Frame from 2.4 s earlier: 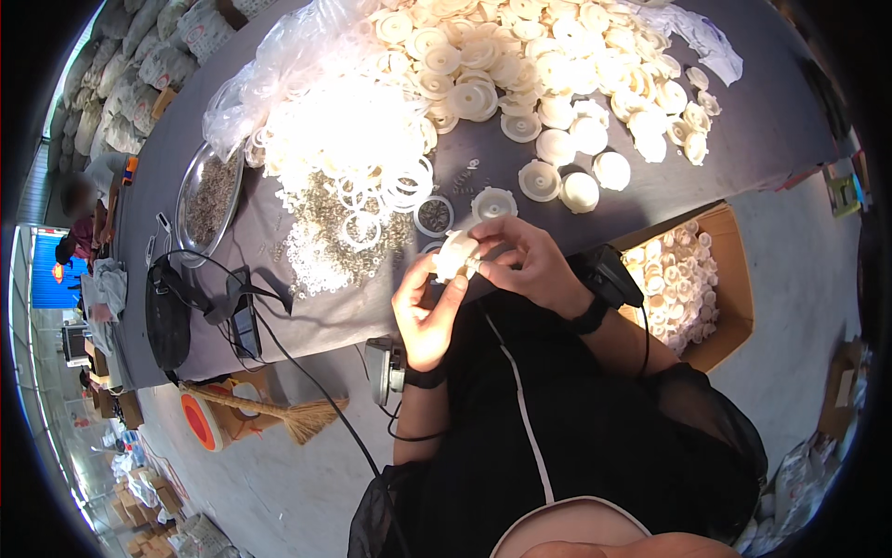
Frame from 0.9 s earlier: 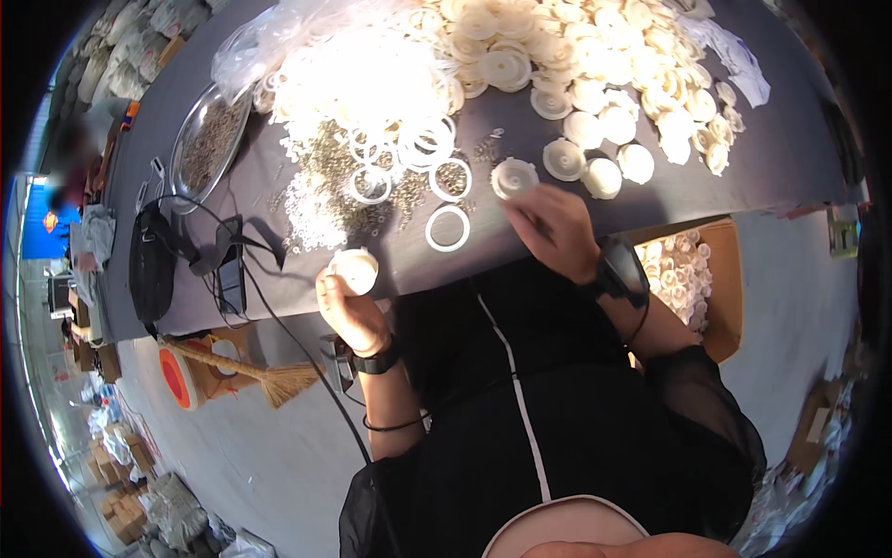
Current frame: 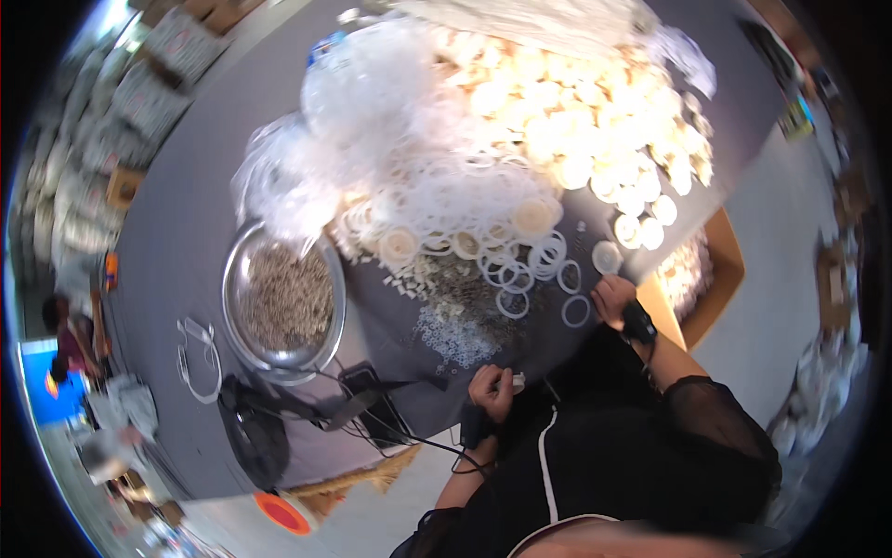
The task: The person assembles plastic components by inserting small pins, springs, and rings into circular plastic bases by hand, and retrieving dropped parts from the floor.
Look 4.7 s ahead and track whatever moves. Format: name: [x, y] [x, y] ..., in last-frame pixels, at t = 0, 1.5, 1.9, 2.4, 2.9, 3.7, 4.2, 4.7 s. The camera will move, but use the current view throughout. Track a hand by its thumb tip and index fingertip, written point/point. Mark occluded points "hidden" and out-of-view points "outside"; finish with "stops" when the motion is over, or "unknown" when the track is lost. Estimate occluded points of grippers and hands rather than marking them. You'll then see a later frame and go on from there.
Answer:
cream circular plastic base: [516, 382] hidden [548, 401] [538, 400] [537, 400] [541, 398] [534, 413] [561, 450]
small white plastic pin: hidden hidden hidden hidden hidden [494, 294] [532, 345] [561, 426]
left hand: [507, 369]/[503, 381] [561, 398]/[560, 396] [526, 327]/[525, 330] [528, 315]/[527, 311] [510, 300]/[507, 298] [504, 299]/[500, 292] [536, 348]/[535, 342] [566, 420]/[567, 419]
right hand: [591, 294]/[600, 293] [561, 403]/[562, 388] [546, 399]/[548, 393] [538, 397]/[534, 393] [536, 397]/[532, 393] [540, 395]/[536, 391] [535, 409]/[533, 406] [568, 445]/[567, 441]

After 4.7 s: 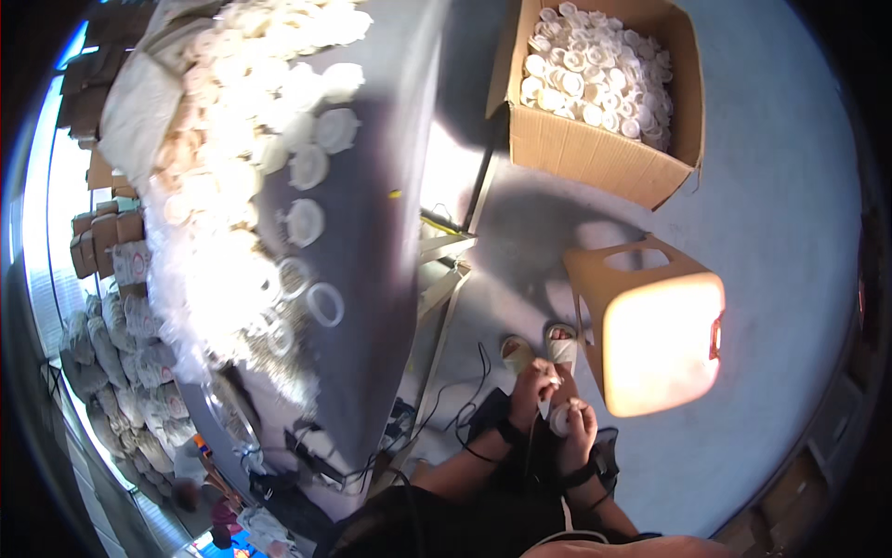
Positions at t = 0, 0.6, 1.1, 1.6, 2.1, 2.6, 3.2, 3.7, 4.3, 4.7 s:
cream circular plastic base: [563, 418] [513, 413] [443, 345] [507, 338] [515, 381] hidden hidden hidden [325, 256] [320, 268]
small white plastic pin: [548, 388] [413, 319] [260, 225] stops
orange plastic stool: [652, 328] [652, 328] [652, 328] [652, 328] [663, 318] [631, 281] [617, 227] [635, 209] hidden hidden
left hand: [549, 378]/[549, 376] [284, 329]/[302, 313] [433, 354]/[435, 326] [503, 339]/[510, 313] [505, 388]/[528, 364] unknown
right hand: [570, 408]/[568, 403] [517, 394]/[511, 388] [477, 332]/[480, 318] [582, 332]/[588, 316] [578, 322]/[583, 320] [521, 262]/[526, 252] [472, 167]/[479, 167] [492, 148]/[496, 159] [538, 121]/[543, 118] [493, 248]/[498, 237]

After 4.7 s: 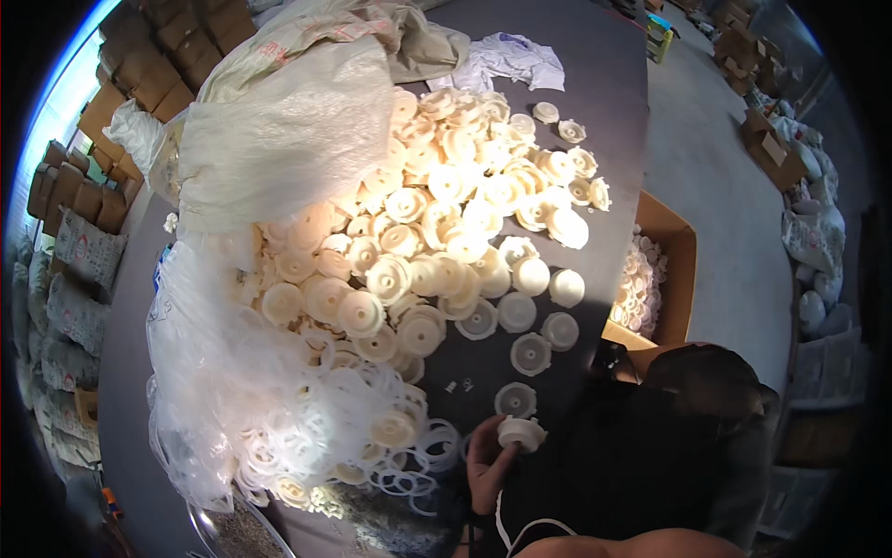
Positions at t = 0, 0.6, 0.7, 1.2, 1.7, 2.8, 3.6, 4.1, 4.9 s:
cream circular plastic base: [521, 435] [535, 467] [526, 468] [524, 483] [516, 488] [532, 455] [563, 411] [572, 416] [598, 434]
small white plastic pin: [452, 386] [452, 386] [452, 386] [452, 386] [452, 386] hidden [576, 414] [586, 418] [615, 421]
left hand: [515, 444]/[500, 414] [535, 480]/[509, 458] [525, 481]/[505, 462] [524, 493]/[502, 492] [508, 502]/[490, 491] [538, 465]/[520, 464] [573, 423]/[554, 415] [581, 427]/[562, 421] [603, 441]/[589, 436]
right hand: [555, 413]/[555, 405] [577, 366]/[576, 364] [599, 377]/[602, 368] [562, 391]/[558, 392] [555, 442]/[553, 445] [569, 440]/[555, 441] [583, 415]/[574, 410] [591, 414]/[584, 412] [619, 413]/[605, 416]

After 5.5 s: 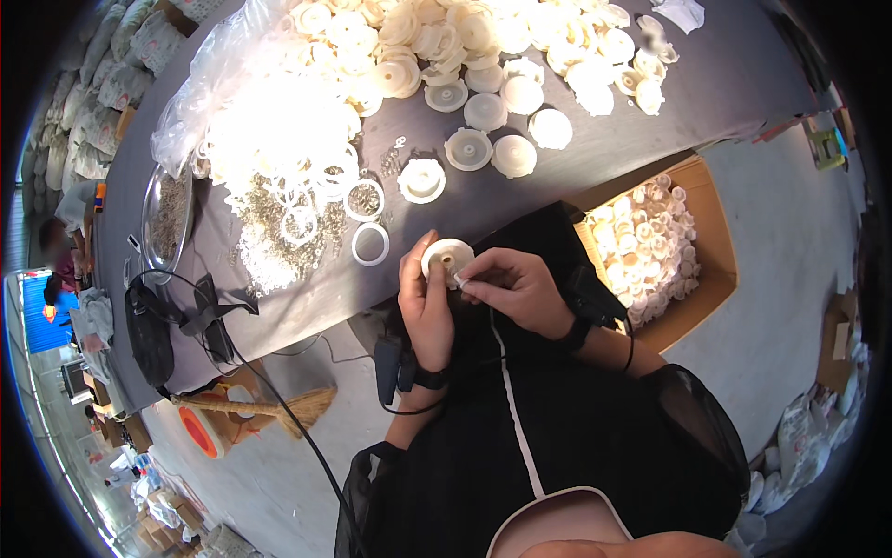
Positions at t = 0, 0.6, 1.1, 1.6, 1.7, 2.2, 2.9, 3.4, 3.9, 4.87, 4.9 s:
cream circular plastic base: [447, 262] [461, 262] [474, 267] [451, 247] [455, 233] [465, 216] [453, 282] [460, 292] [462, 299] [510, 210] [534, 190]
left hand: [435, 262]/[430, 236] [455, 273]/[444, 240] [456, 286]/[451, 248] [447, 267]/[438, 229] [427, 245]/[424, 212] [401, 144]/[394, 139] [439, 270]/[443, 262] [444, 293]/[448, 278] [449, 300]/[448, 281] [472, 257]/[457, 217] [472, 254]/[455, 214]
right hand: [471, 286]/[465, 276] [476, 277]/[478, 252] [471, 278]/[472, 257] [456, 261]/[457, 243] [462, 242]/[461, 225] [470, 231]/[474, 211] [468, 285]/[461, 267] [471, 299]/[468, 281] [472, 301]/[470, 284] [524, 203]/[513, 197] [541, 187]/[530, 181]

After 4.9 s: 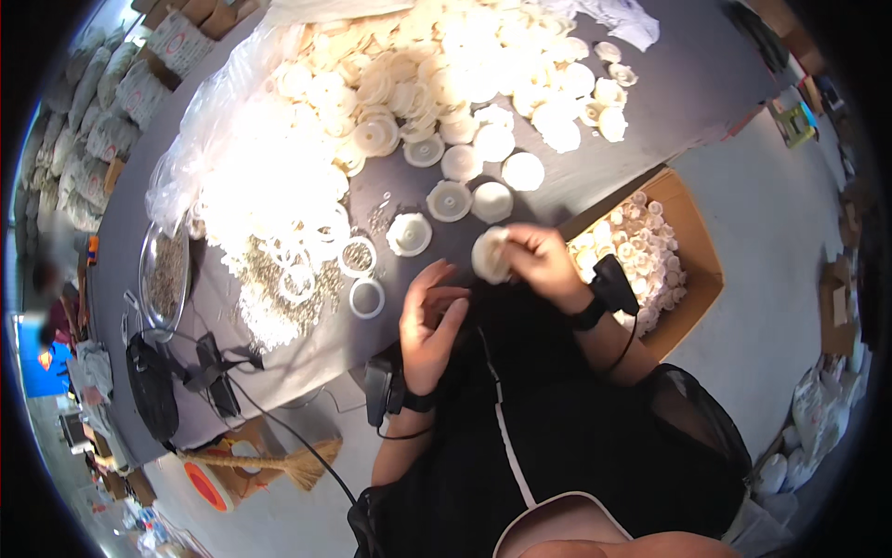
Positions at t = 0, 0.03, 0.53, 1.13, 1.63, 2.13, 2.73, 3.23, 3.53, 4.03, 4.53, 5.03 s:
cream circular plastic base: [492, 255] [512, 234] [632, 116] [627, 109] [627, 109] [627, 109] [627, 109] [627, 109] [627, 109] [627, 109] hidden hidden
cream circular plastic base: [424, 149] [424, 149] [424, 149] [422, 151] [493, 134] [650, 111] [639, 98] [639, 98] [639, 98] [639, 98] hidden hidden
cream circular plastic base: [408, 234] [408, 234] [408, 234] [408, 234] [408, 234] [408, 234] [408, 234] [401, 235] [406, 236] [378, 305] [365, 365] [359, 372]
left hand: [462, 302]/[445, 267] [461, 299]/[443, 264] [464, 311]/[458, 289] [411, 314]/[414, 303] [406, 315]/[405, 304] [468, 310]/[471, 298] [413, 316]/[403, 301] [375, 306]/[367, 296] [392, 292]/[384, 282] [374, 304]/[361, 286] [362, 362]/[351, 348] [358, 366]/[349, 356]
right hand: [505, 246]/[494, 242] [519, 229]/[509, 224] [639, 129]/[639, 125] [441, 170]/[433, 151] [508, 135]/[508, 129] [647, 117]/[647, 112] [513, 193]/[502, 179] [407, 250]/[395, 240] [425, 258]/[412, 245] [410, 232]/[395, 219] [326, 322]/[315, 319] [302, 336]/[284, 340]

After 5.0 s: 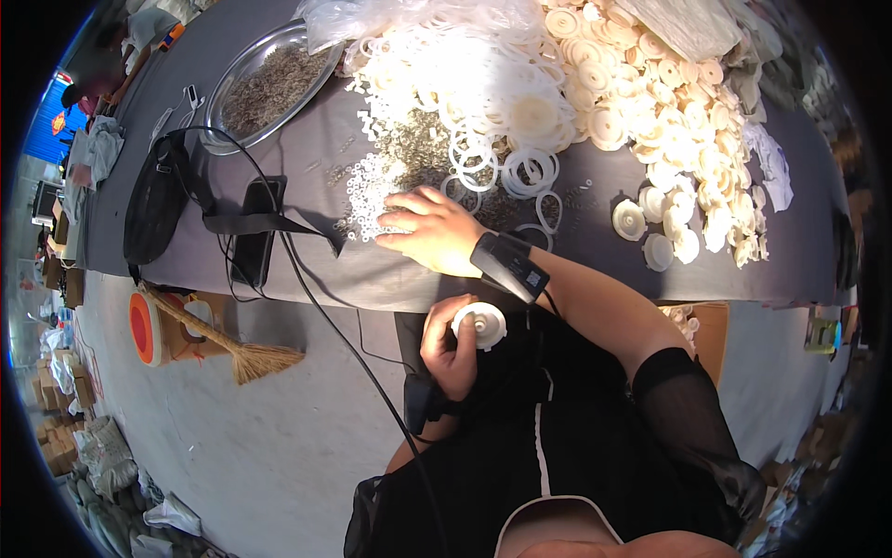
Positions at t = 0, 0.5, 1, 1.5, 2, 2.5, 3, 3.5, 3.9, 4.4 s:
cream circular plastic base: [479, 325] [490, 323] [494, 320] [483, 278] [489, 281] [484, 287] [518, 272] stops
white plastic ring: [549, 211] hidden hidden hidden hidden [588, 205] [587, 215] [592, 200] hidden hidden
small stack of white rings: [530, 170] [530, 170] [530, 170] [530, 170] [534, 151] [555, 169] [555, 169] [555, 169] [554, 169] [572, 169]
left hand: [468, 317]/[467, 301] [480, 315]/[479, 296] [484, 314]/[481, 295] [476, 277]/[468, 253] [483, 278]/[475, 256] [470, 285]/[464, 262] [514, 292]/[500, 254] [511, 294]/[500, 258] [516, 296]/[505, 259] [520, 296]/[511, 262]
right hand: [407, 248]/[383, 241] [478, 202]/[456, 183] [492, 199]/[470, 189] [543, 219]/[540, 206] [548, 193]/[537, 187] [543, 240]/[534, 225] [586, 252]/[586, 228] [597, 232]/[598, 210] [545, 214]/[538, 182] [573, 187]/[575, 176]

